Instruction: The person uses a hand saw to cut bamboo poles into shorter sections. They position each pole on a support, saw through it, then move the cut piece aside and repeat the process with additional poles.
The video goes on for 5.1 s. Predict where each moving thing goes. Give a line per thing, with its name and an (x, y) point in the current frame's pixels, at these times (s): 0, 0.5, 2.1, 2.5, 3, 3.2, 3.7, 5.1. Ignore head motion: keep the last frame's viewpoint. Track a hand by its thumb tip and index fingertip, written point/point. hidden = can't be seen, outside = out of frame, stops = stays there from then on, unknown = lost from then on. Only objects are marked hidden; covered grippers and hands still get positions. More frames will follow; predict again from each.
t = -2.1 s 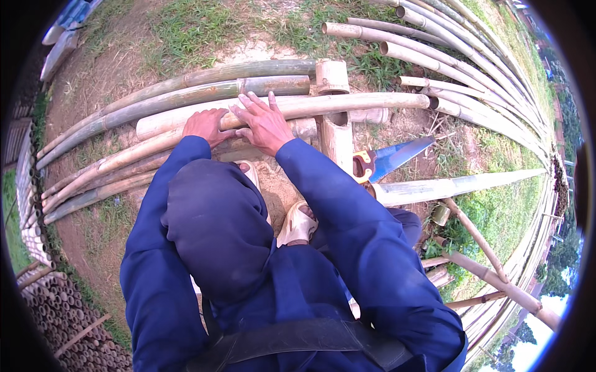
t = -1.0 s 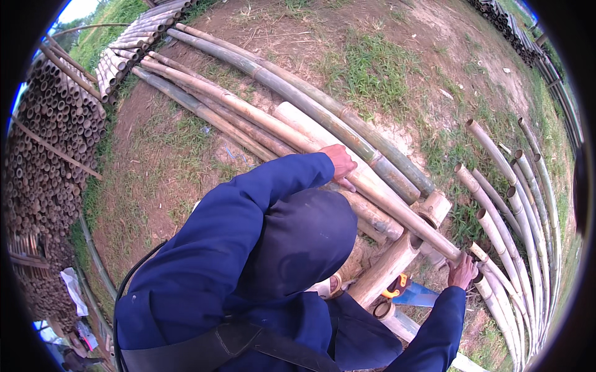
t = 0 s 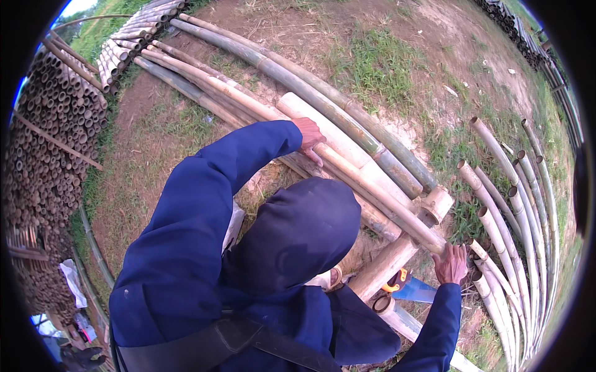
long tan bamboo pole: (291, 130) (328, 158) (356, 173) (359, 172) (357, 167) (360, 170) (354, 162) (363, 171)
hand saw with orange handle: (412, 289) (412, 289) (415, 289) (415, 287) (418, 285) (419, 289) (435, 301) (422, 299)
thin split bamboo strip: (261, 108) (319, 144) (365, 165) (364, 162) (365, 160) (367, 162) (365, 158) (369, 162)
left hand: (318, 167)/(316, 141) (306, 155)/(312, 133) (360, 188)/(357, 159) (359, 185)/(358, 157) (359, 184)/(357, 154) (361, 186)/(358, 157) (358, 179)/(356, 151) (358, 177)/(358, 151)
right hand: (433, 256)/(449, 244) (424, 244)/(442, 233) (385, 269)/(389, 265) (384, 264)/(388, 259) (379, 263)/(382, 261) (381, 263)/(387, 264) (415, 277)/(422, 282) (393, 275)/(405, 279)

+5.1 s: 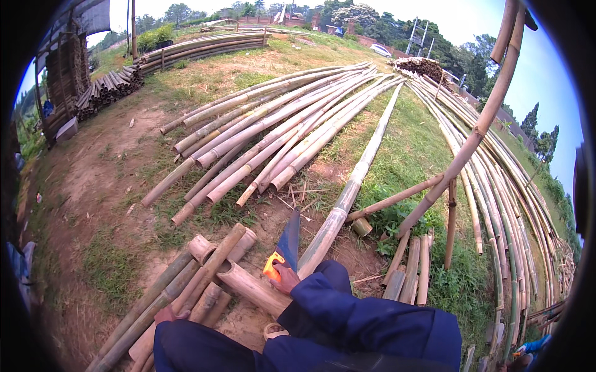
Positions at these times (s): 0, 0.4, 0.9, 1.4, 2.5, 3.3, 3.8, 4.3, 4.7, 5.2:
long tan bamboo pole: (184, 309) (186, 315) (190, 307) (161, 342) (158, 352) (159, 353) (159, 354) (158, 354) (190, 311) (190, 311)
hand saw with orange handle: (286, 249) (299, 238) (248, 274) (237, 280) stops
thin split bamboo strip: (177, 303) (177, 307) (154, 338) (143, 354) (140, 364) (141, 365) (148, 353) (149, 350) (152, 347) (153, 344)
right hand: (270, 279)/(274, 267) (289, 254)/(297, 254) (278, 299)/(274, 290) (268, 299)/(271, 300) (267, 298)/(271, 300) (270, 300)/(266, 295) (265, 301)/(266, 298) (265, 298)/(268, 296) (266, 306)/(263, 299) (267, 304)/(266, 299)

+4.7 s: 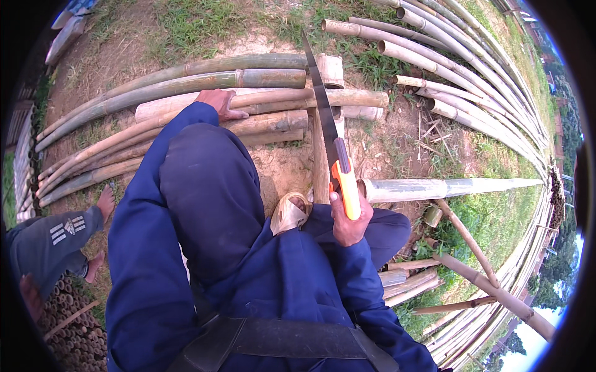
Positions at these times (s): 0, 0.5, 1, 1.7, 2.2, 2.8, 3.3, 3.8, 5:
long tan bamboo pole: (244, 111) (244, 110) (173, 127) (245, 112) (248, 110) (248, 109) (171, 125) (132, 139) (194, 113)
hand saw with orange handle: (333, 139) (335, 139) (329, 141) (332, 168) (328, 168) (325, 134) (321, 93) (325, 99) (323, 100)
thin split bamboo strip: (166, 119) (170, 117) (142, 128) (171, 117) (175, 116) (174, 116) (156, 119) (125, 121) (158, 91)
left hand: (246, 117)/(232, 95) (246, 117)/(230, 96) (248, 113)/(234, 103) (246, 118)/(229, 97) (246, 118)/(228, 96) (246, 117)/(230, 95) (234, 103)/(229, 90) (236, 79)/(219, 76) (248, 92)/(231, 98)
right hand: (332, 194)/(336, 184) (335, 194)/(338, 188) (337, 189)/(337, 192) (330, 221)/(332, 220) (323, 230)/(326, 218) (323, 186)/(325, 192) (327, 138)/(330, 149) (336, 137)/(339, 145) (316, 150)/(321, 159)

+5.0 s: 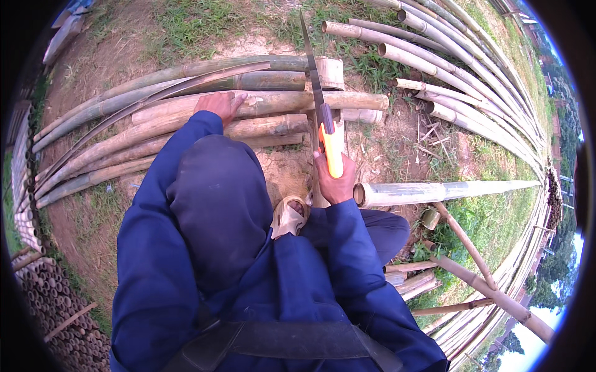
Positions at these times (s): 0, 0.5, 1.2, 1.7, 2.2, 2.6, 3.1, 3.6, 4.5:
long tan bamboo pole: (191, 116) (190, 110) (188, 110) (188, 109) (236, 103) (238, 103) (230, 103) (231, 102) (236, 102)
hand saw with orange handle: (321, 104) (324, 124) (324, 149) (321, 166) (320, 119) (325, 176) (320, 167) (321, 162) (321, 122)
left hand: (245, 95)/(228, 100) (244, 92)/(227, 101) (240, 86)/(225, 96) (238, 88)/(227, 97) (237, 88)/(224, 98) (239, 91)/(225, 99) (233, 87)/(218, 98) (234, 87)/(216, 100) (239, 88)/(222, 99)
right hand: (315, 155)/(319, 164) (321, 181)/(321, 181) (320, 208)/(321, 204) (314, 220)/(317, 213) (308, 159)/(319, 156) (316, 229)/(321, 219) (316, 222)/(322, 214) (318, 219)/(322, 209) (316, 179)/(319, 182)

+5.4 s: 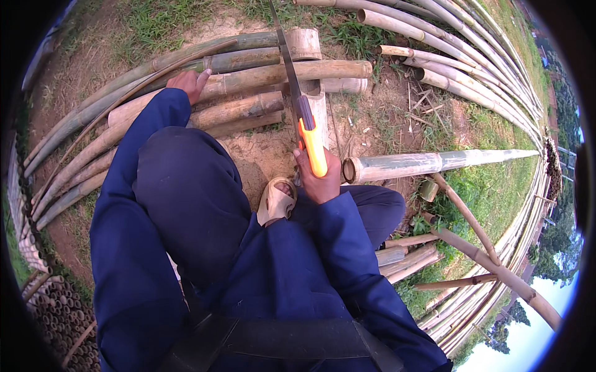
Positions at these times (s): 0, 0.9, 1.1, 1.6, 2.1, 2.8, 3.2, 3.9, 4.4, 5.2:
hand saw with orange handle: (297, 95) (290, 78) (292, 77) (310, 158) (311, 159) (301, 123) (294, 89) (309, 171) (311, 177) (304, 142)
right hand: (297, 154)/(299, 158) (291, 131)/(294, 131) (293, 132)/(295, 128) (311, 214)/(315, 198) (311, 210)/(316, 197) (302, 192)/(305, 184) (298, 161)/(299, 158) (309, 222)/(313, 205) (312, 230)/(316, 212) (304, 200)/(308, 188)

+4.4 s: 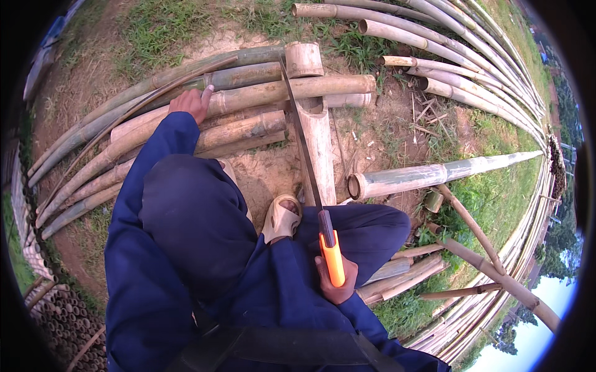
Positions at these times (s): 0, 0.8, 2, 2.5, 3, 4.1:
long tan bamboo pole: (212, 105) (213, 102) (199, 70) (198, 73) (200, 73) (204, 71)
hand saw with orange handle: (317, 197) (310, 163) (316, 149) (315, 149) (318, 154) (298, 75)
left hand: (211, 91)/(197, 101) (211, 91)/(198, 100) (199, 58)/(188, 74) stops
right hand: (317, 250)/(321, 232) (309, 221)/(314, 208) (319, 207)/(322, 196) (318, 206)/(320, 193) (319, 207)/(322, 197) (307, 142)/(310, 143)

